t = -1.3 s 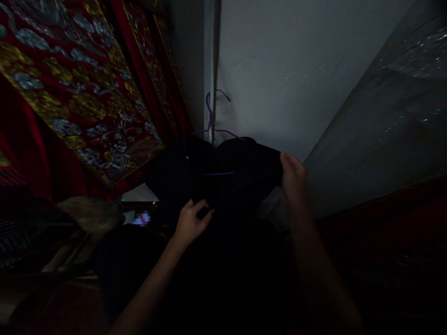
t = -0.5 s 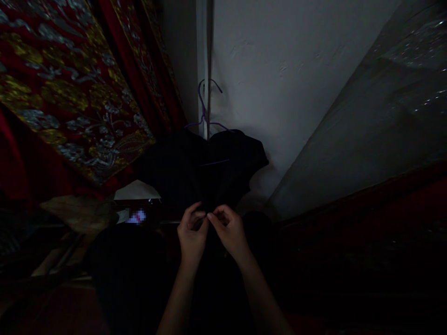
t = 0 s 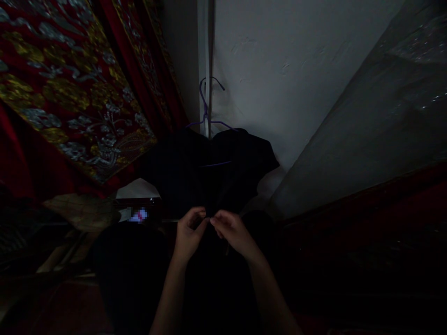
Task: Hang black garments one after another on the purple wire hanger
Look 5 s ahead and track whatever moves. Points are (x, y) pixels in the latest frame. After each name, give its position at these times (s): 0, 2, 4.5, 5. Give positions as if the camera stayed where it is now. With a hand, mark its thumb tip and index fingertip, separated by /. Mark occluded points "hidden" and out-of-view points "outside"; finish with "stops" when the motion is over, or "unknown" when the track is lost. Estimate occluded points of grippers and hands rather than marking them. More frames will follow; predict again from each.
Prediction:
black short-sleeved garment: (207, 195) (197, 189) (201, 222) (200, 203)
right hand: (210, 218)/(214, 225) (192, 196)/(194, 209) (225, 151)/(224, 163) (222, 147)/(216, 151)

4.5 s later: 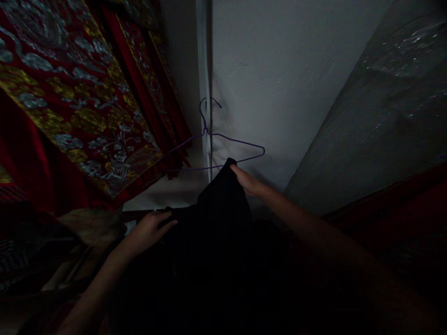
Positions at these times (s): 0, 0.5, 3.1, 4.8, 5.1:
black short-sleeved garment: (206, 233) (205, 213) (209, 206) (206, 215) (199, 198)
purple wire hanger: (207, 141) (207, 141) (208, 137) (225, 142) (212, 124)
left hand: (177, 221)/(175, 225) (165, 193)/(165, 198) (149, 155)/(163, 160) (146, 173)/(170, 182) (174, 194)/(174, 191)
right hand: (227, 162)/(227, 173) (223, 158)/(218, 162) unknown

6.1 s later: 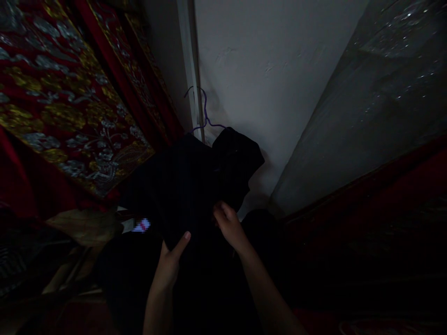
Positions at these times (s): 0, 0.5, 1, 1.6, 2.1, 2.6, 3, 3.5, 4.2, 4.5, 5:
black short-sleeved garment: (196, 200) (195, 198) (197, 199) (206, 191) (205, 194) (214, 203) (198, 197) (202, 234) (215, 238) (213, 219) (207, 225)
left hand: (187, 228)/(177, 219) (193, 230)/(184, 222) (186, 227)/(177, 220) (211, 216)/(209, 209) (221, 213)/(221, 217) (211, 148)/(212, 150) (123, 144)/(125, 148) (161, 201)/(162, 201) (200, 200)/(210, 197) (195, 208)/(198, 211) (193, 208)/(190, 214)
right hand: (213, 207)/(212, 212) (215, 212)/(213, 212) (217, 212)/(216, 218) (212, 215)/(210, 218) (215, 147)/(214, 152) (214, 148)/(217, 156) (210, 188)/(212, 193) (223, 210)/(223, 216) (210, 194)/(209, 199) (214, 155)/(213, 160) (203, 156)/(204, 158)

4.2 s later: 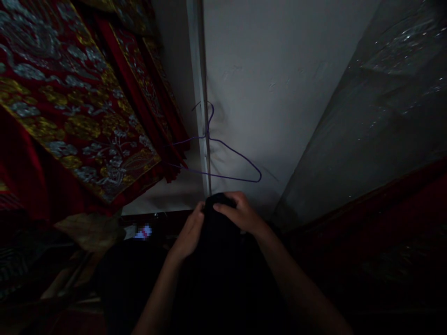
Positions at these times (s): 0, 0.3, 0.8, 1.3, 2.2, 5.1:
black short-sleeved garment: (217, 251) (215, 231) (209, 237) (208, 235) (220, 235) (222, 208)
purple wire hanger: (206, 149) (206, 149) (206, 149) (206, 149) (226, 143) (208, 141)
left hand: (202, 211)/(212, 207) (198, 219)/(200, 221) (195, 219)/(192, 224) (184, 226)/(177, 235) (188, 178)/(185, 181) (178, 153)/(177, 151)
right hand: (213, 205)/(212, 210) (218, 166)/(217, 171) (207, 166)/(208, 168) (216, 168)/(212, 167) (234, 176)/(243, 186) (267, 156)/(264, 157)

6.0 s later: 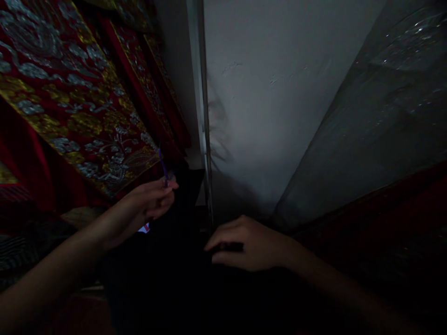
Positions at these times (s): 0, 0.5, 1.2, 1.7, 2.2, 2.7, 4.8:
black short-sleeved garment: (178, 242) (192, 232) (212, 207) (206, 204) (208, 201) (209, 199) (203, 249)
purple wire hanger: (166, 181) (153, 170) (195, 141) stops
left hand: (174, 188)/(178, 189) (155, 168)/(150, 167) (208, 212)/(213, 203) (217, 222)/(224, 218) (213, 209)/(199, 207) (213, 157)/(194, 153) (190, 214)/(191, 209)
right hand: (213, 256)/(206, 249) (237, 165)/(231, 173) (269, 154)/(261, 153) (228, 225)/(229, 218) (215, 224)/(214, 223) (220, 207)/(218, 202) (205, 206)/(196, 218)

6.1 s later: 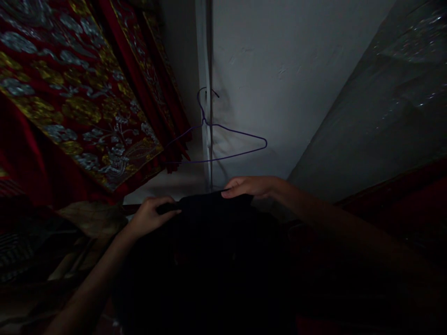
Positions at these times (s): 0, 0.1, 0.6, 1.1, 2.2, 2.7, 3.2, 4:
black short-sleeved garment: (206, 233) (208, 237) (202, 215) (211, 212) (221, 202) (230, 195) (215, 194) (214, 173)
purple wire hanger: (206, 134) (206, 134) (206, 134) (214, 135) (213, 129) (209, 124) (207, 127) (181, 120)
left hand: (179, 211)/(176, 210) (177, 213)/(178, 212) (165, 199)/(161, 200) (166, 185)/(169, 182) (169, 144)/(166, 141) (174, 138)/(178, 145) (166, 139)/(166, 145) (170, 136)/(172, 133)
right hand: (222, 200)/(225, 208) (230, 210)/(227, 209) (225, 163)/(219, 159) (235, 167)/(233, 172) unknown

